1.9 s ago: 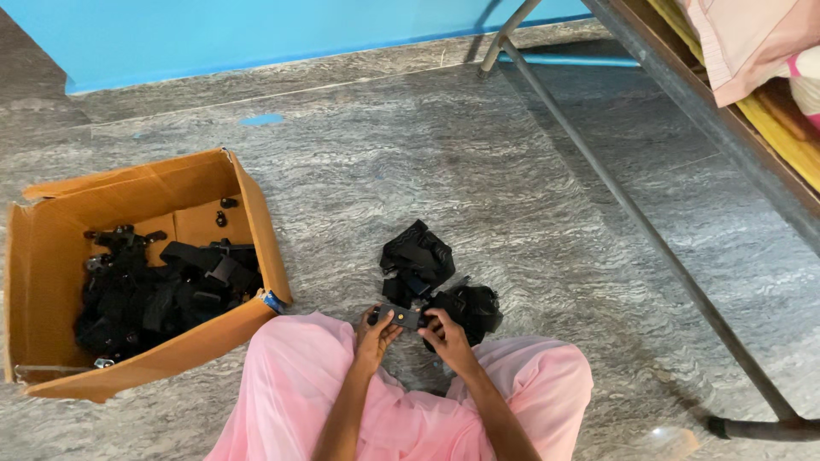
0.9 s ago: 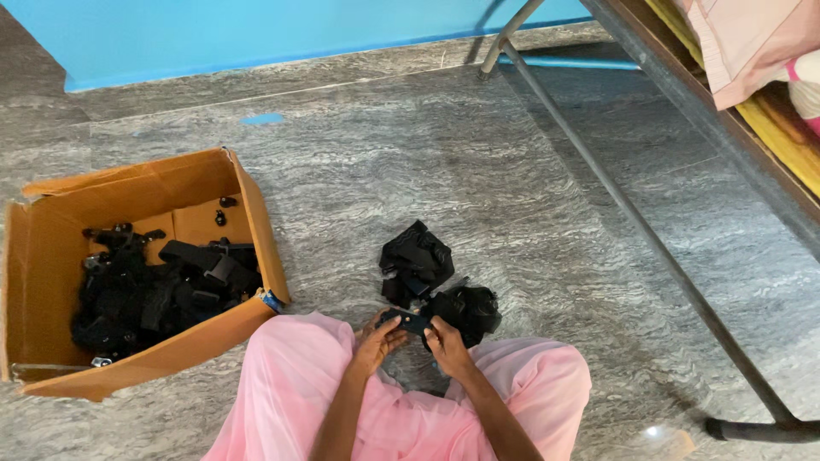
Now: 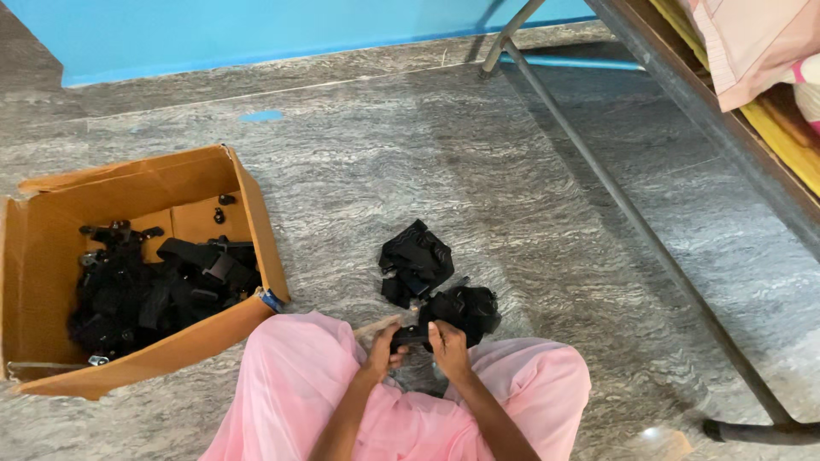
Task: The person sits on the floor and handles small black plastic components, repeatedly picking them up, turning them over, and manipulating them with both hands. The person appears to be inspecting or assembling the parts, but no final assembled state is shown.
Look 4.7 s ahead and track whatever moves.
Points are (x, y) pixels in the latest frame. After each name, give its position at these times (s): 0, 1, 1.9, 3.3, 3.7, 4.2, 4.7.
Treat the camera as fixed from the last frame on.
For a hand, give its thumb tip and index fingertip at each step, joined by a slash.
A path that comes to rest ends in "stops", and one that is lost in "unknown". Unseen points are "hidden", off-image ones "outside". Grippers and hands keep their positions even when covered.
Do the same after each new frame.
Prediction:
black plastic phone holder clamp: (411, 336) (428, 332) (420, 338) (423, 337) (412, 338) stops
left hand: (395, 321)/(402, 335) (418, 344)/(423, 322) (409, 335)/(413, 320) (412, 330)/(411, 320) (395, 318)/(394, 324) (384, 316)/(391, 335) (388, 316)/(388, 330)
right hand: (432, 325)/(437, 336) (433, 327)/(434, 308) (408, 354)/(412, 345) (414, 347)/(425, 337) (405, 348)/(416, 337) (407, 337)/(419, 343) (405, 347)/(414, 328)

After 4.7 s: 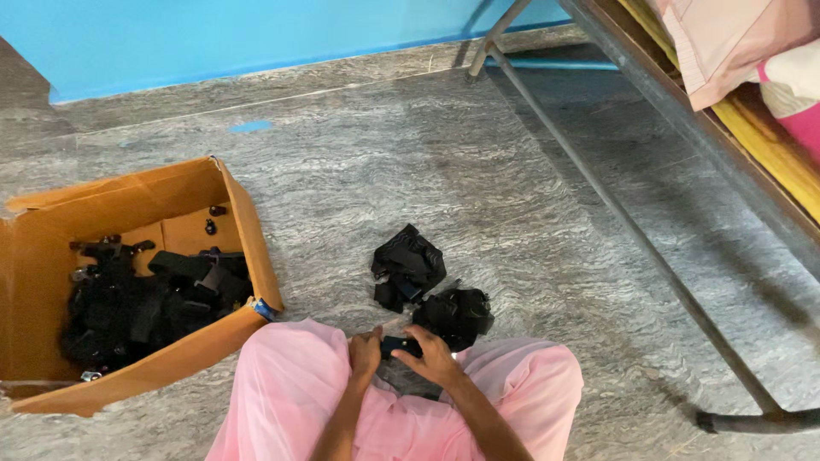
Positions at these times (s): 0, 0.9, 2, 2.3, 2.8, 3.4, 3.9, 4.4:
black plastic phone holder clamp: (400, 347) (398, 355) (411, 340) (406, 342) (407, 343) (408, 349) (413, 346) (416, 335)
left hand: (381, 323)/(381, 338) (379, 326)/(375, 345) (395, 319)/(411, 320) (383, 327)/(401, 323) (382, 330)/(405, 329) (396, 339)/(406, 328) (405, 338)/(410, 329) (396, 329)/(399, 327)
right hand: (398, 353)/(407, 335) (391, 370)/(398, 353) (407, 358)/(408, 341) (404, 358)/(400, 341) (401, 361)/(399, 351) (399, 361)/(399, 364) (410, 356)/(417, 343) (419, 344)/(419, 326)

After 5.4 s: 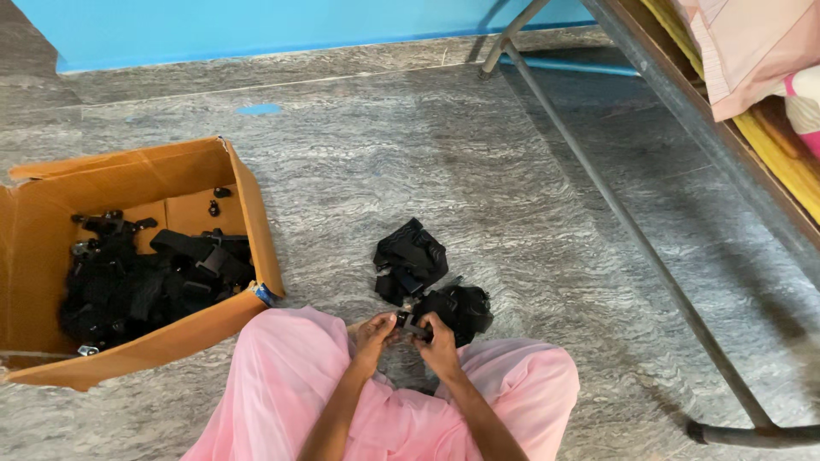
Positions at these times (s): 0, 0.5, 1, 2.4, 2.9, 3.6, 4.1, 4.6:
black plastic phone holder clamp: (414, 328) (413, 326) (414, 330) (413, 329) (395, 340) (400, 337) (402, 325) (402, 335)
left hand: (393, 316)/(397, 315) (387, 311)/(390, 307) (390, 324)/(399, 315) (387, 310)/(395, 333) (379, 309)/(383, 340) (386, 311)/(379, 329) (385, 307)/(397, 310) (389, 314)/(402, 318)
right hand: (412, 338)/(423, 326) (404, 342)/(412, 324) (410, 341)/(416, 327) (418, 340)/(421, 325) (412, 350)/(400, 337) (406, 350)/(406, 327) (405, 338)/(410, 319) (392, 345)/(405, 326)

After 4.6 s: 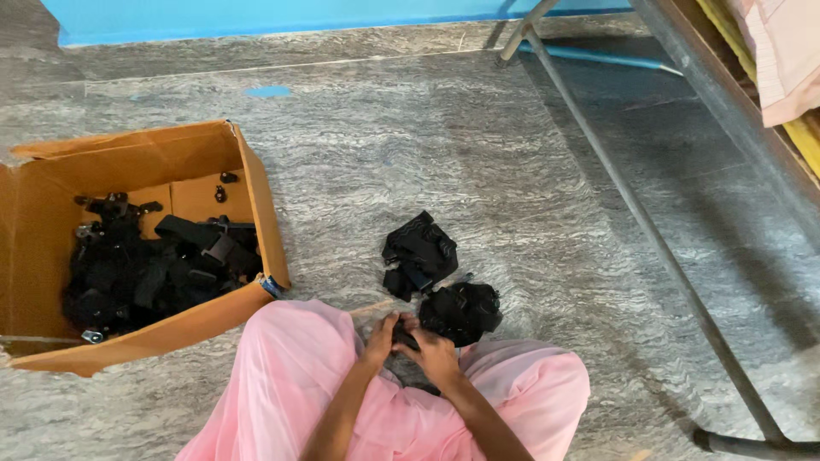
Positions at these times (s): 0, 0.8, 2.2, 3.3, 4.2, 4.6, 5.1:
black plastic phone holder clamp: (405, 337) (404, 333) (424, 334) (421, 335) (420, 321) (415, 325) (415, 327)
left hand: (393, 314)/(406, 318) (385, 310)/(406, 317) (406, 321)/(410, 305) (405, 331)/(403, 315) (396, 312)/(399, 302) (397, 310)/(398, 316) (408, 318)/(409, 303)
right hand: (395, 347)/(409, 328) (413, 327)/(408, 342) (428, 322)/(422, 343) (418, 353)/(420, 351) (415, 334)/(423, 317) (418, 337)/(421, 322) (416, 344)/(421, 330)

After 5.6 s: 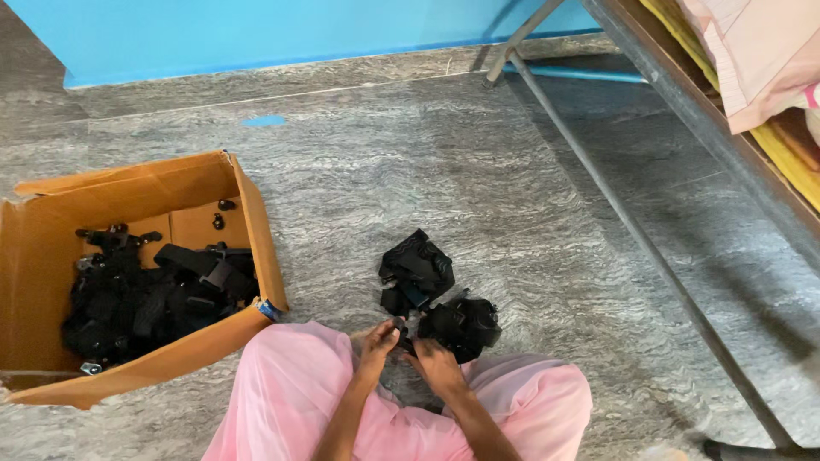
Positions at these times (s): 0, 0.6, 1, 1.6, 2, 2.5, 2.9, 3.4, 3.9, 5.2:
black plastic phone holder clamp: (405, 341) (408, 337) (416, 337) (405, 351) (404, 346) (404, 338) (405, 341) (404, 349) (422, 332) (407, 352)
left hand: (398, 332)/(402, 320) (380, 320)/(394, 314) (387, 319)/(398, 336) (390, 324)/(392, 341) (379, 322)/(383, 337) (375, 321)/(376, 336) (375, 318)/(374, 334) (381, 320)/(385, 338) (405, 339)/(401, 327) (398, 330)/(408, 335)
right hand: (404, 356)/(415, 341) (409, 351)/(414, 333) (433, 353)/(427, 326) (418, 360)/(419, 345) (408, 359)/(412, 333) (420, 343)/(425, 329) (419, 340)/(428, 335) (402, 358)/(412, 344) (427, 341)/(433, 324) (409, 363)/(409, 332)

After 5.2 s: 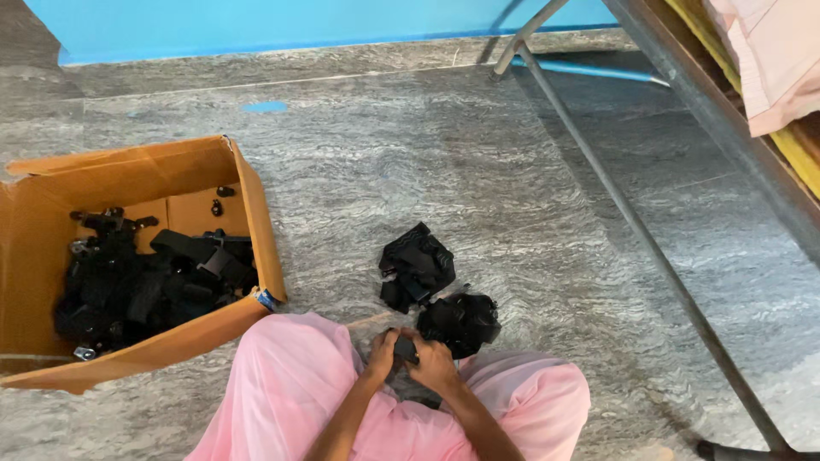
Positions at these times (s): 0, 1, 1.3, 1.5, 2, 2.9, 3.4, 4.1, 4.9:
black plastic phone holder clamp: (405, 348) (410, 342) (411, 335) (411, 334) (413, 331) (423, 345) (410, 331) (398, 337) (399, 349)
left hand: (396, 327)/(406, 332) (390, 320)/(396, 312) (395, 324)/(396, 314) (394, 324)/(395, 315) (395, 321)/(392, 328) (407, 330)/(416, 327) (389, 313)/(397, 320) (389, 319)/(395, 317) (395, 328)/(405, 344)
right hand: (406, 360)/(408, 329) (410, 342)/(405, 343) (410, 348)/(409, 338) (407, 349)/(408, 338) (415, 342)/(420, 325) (428, 323)/(424, 350) (406, 345)/(409, 327) (397, 350)/(403, 324) (414, 357)/(409, 342)

